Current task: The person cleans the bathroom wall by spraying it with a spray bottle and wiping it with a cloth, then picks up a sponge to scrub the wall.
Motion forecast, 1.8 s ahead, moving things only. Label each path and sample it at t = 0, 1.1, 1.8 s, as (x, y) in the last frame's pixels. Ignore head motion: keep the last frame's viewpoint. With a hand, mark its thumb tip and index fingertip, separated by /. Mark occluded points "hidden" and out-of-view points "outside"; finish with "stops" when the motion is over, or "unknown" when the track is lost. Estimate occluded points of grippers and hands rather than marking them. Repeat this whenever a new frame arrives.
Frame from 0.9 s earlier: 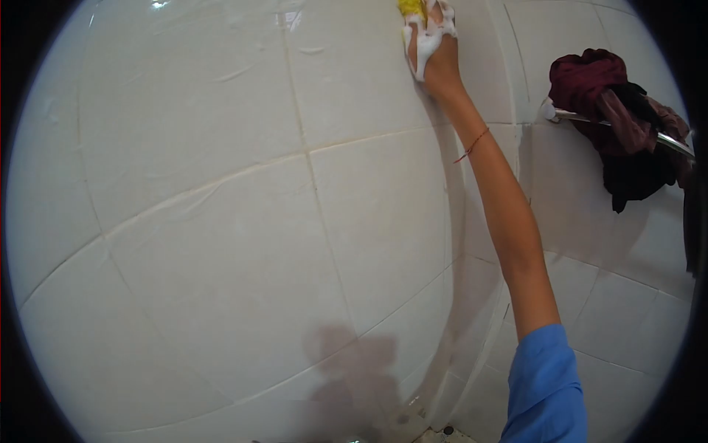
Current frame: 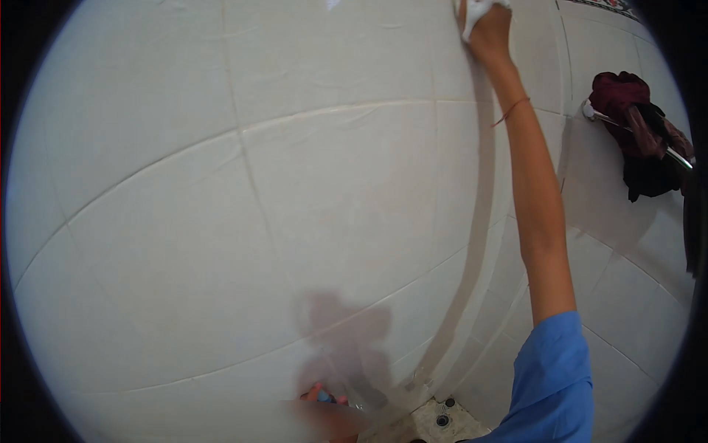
yellow soapy sponge: hidden (485, 67) outside
spray bottle with blue nozzle: (325, 396) (334, 398) (312, 422)
left hand: (337, 394)/(311, 385) (343, 388)/(317, 383) (322, 418)/(302, 402)
right hand: outside (475, 78)/(488, 45) (389, 12)/outside

